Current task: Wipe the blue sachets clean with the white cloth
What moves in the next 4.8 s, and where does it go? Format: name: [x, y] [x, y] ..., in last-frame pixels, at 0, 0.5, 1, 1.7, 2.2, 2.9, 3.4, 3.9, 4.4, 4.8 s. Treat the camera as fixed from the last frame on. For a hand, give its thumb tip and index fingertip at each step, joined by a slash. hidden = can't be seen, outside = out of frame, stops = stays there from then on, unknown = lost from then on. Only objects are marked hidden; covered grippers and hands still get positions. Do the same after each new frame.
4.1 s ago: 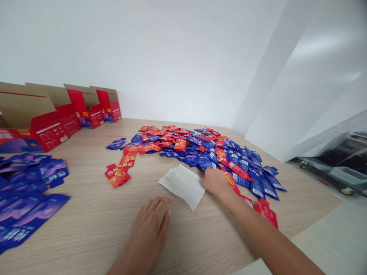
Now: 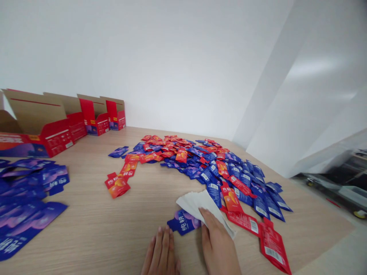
white cloth: [204, 208] [193, 208] [198, 207] [209, 206] [183, 213] [194, 214] [178, 218] [217, 217] [192, 214] [212, 213]
blue sachet: hidden [183, 226] [180, 225] [185, 225] [178, 232] [181, 230] [185, 228] [189, 225] [180, 232] [189, 224]
right hand: [205, 224]/[197, 209] [207, 234]/[194, 210] [190, 223]/[184, 210] [203, 220]/[195, 210] [187, 235]/[174, 220] [196, 238]/[183, 220] [185, 243]/[172, 224] [214, 233]/[207, 217] [195, 238]/[183, 221] [206, 230]/[200, 213]

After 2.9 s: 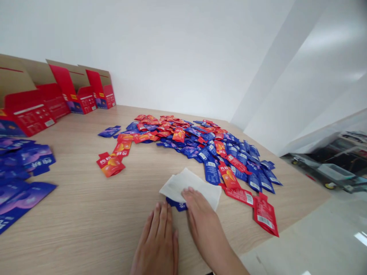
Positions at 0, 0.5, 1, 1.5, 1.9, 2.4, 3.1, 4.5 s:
white cloth: [191, 189] [175, 194] [213, 192] [189, 190] [209, 189] [207, 188] [197, 191] [191, 189]
blue sachet: [178, 204] [182, 202] [186, 200] [178, 206] [186, 199] [185, 200] [180, 204] [181, 206]
right hand: [193, 210]/[180, 195] [182, 215]/[169, 199] [210, 206]/[203, 192] [192, 210]/[180, 196] [203, 203]/[197, 189] [206, 206]/[198, 192] [201, 211]/[190, 195] [197, 211]/[184, 196]

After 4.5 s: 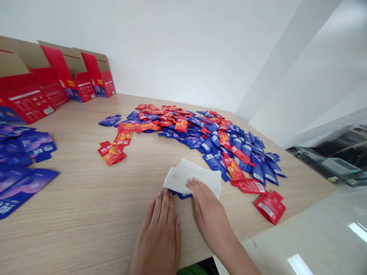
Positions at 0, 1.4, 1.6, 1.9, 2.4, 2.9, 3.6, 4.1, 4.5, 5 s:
white cloth: [193, 179] [197, 178] [215, 177] [179, 182] [204, 176] [213, 175] [211, 173] [218, 174] [203, 175] [193, 175]
blue sachet: [183, 195] [182, 194] [188, 188] [187, 188] [186, 188] [188, 187] [193, 185] [185, 186] [185, 190] [181, 190]
left hand: [174, 220]/[174, 197] [175, 220]/[175, 197] [175, 220]/[174, 196] [174, 220]/[175, 200] [175, 221]/[174, 197] [175, 220]/[174, 196] [181, 198]/[181, 181] [172, 185]/[175, 189] [176, 202]/[178, 187] [169, 221]/[172, 200]
right hand: [199, 199]/[186, 185] [204, 199]/[190, 184] [216, 196]/[207, 181] [191, 204]/[173, 189] [204, 194]/[193, 179] [211, 190]/[201, 176] [222, 182]/[215, 174] [232, 184]/[226, 175] [216, 184]/[208, 177] [202, 190]/[193, 178]

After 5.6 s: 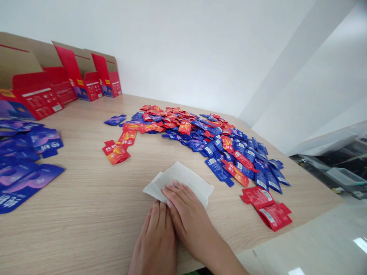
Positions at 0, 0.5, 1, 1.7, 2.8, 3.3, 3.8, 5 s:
white cloth: [179, 186] [212, 179] [186, 180] [173, 184] [204, 176] [174, 183] [194, 178] [206, 175]
blue sachet: [181, 191] [180, 190] [170, 198] hidden [179, 190] [177, 192] [175, 193] [181, 192]
left hand: [168, 230]/[171, 208] [170, 223]/[169, 200] stops
right hand: [173, 203]/[163, 190] [204, 182]/[198, 178] [184, 197]/[174, 186] [174, 204]/[160, 191] [199, 189]/[193, 179] [175, 199]/[163, 190] [190, 191]/[181, 181] [201, 187]/[194, 177]

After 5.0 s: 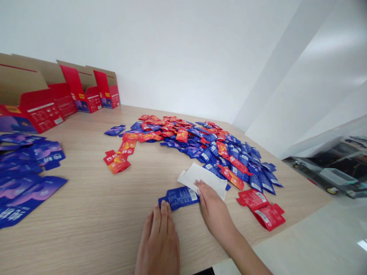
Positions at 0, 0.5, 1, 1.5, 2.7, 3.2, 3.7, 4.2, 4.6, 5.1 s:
white cloth: [203, 180] [182, 185] [177, 190] [207, 185] [212, 190] [218, 190] stops
blue sachet: [181, 198] [171, 204] [176, 201] [181, 198] [178, 197] [169, 186] [81, 187] [77, 174] [64, 159] [64, 157]
left hand: [173, 232]/[170, 210] [173, 234]/[171, 211] [171, 235]/[171, 212] [172, 232]/[170, 209] [171, 231]/[170, 209] [159, 197]/[161, 186] [58, 189]/[64, 196] [86, 184]/[87, 173] [84, 171]/[78, 161] [92, 172]/[85, 163]
right hand: [199, 192]/[192, 183] [183, 202]/[173, 193] [181, 206]/[169, 195] [202, 198]/[195, 186] [208, 205]/[202, 193] [222, 199]/[218, 196] [220, 202]/[217, 199] [220, 205]/[217, 200] [219, 205]/[217, 199] [218, 205]/[214, 199]

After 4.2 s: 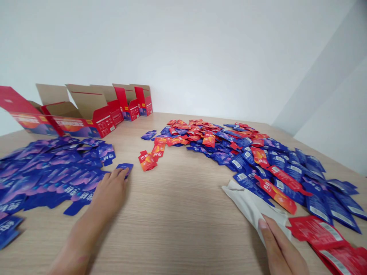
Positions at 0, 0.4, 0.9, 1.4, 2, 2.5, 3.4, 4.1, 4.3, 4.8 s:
white cloth: [254, 208] [253, 207] [254, 209] [253, 208] [253, 208] [253, 209] [242, 217] [242, 217] [242, 217] [240, 207]
blue sachet: [123, 170] [116, 158] stops
blue sachet: [250, 186] [250, 186] [250, 186] [250, 186] [250, 186] [250, 186] [246, 181] [243, 176] [222, 211] [195, 220]
red and orange sachets: [148, 160] [148, 160] [148, 160] [148, 160] [161, 154] [174, 150] stops
left hand: [129, 179]/[129, 170] [127, 168]/[124, 160] [132, 170]/[128, 161] [137, 170]/[133, 161] [161, 165]/[158, 157] [171, 164]/[168, 156] [214, 224]/[225, 210] [208, 215]/[211, 205] [209, 214]/[206, 201] [190, 211]/[189, 200]
right hand: [259, 225]/[255, 218] [258, 226]/[253, 217] [256, 225]/[249, 216] [254, 225]/[248, 214] [252, 225]/[245, 214] [249, 226]/[242, 213] [245, 186]/[248, 183] [247, 185]/[239, 178] [222, 205]/[216, 204] [231, 221]/[224, 209]

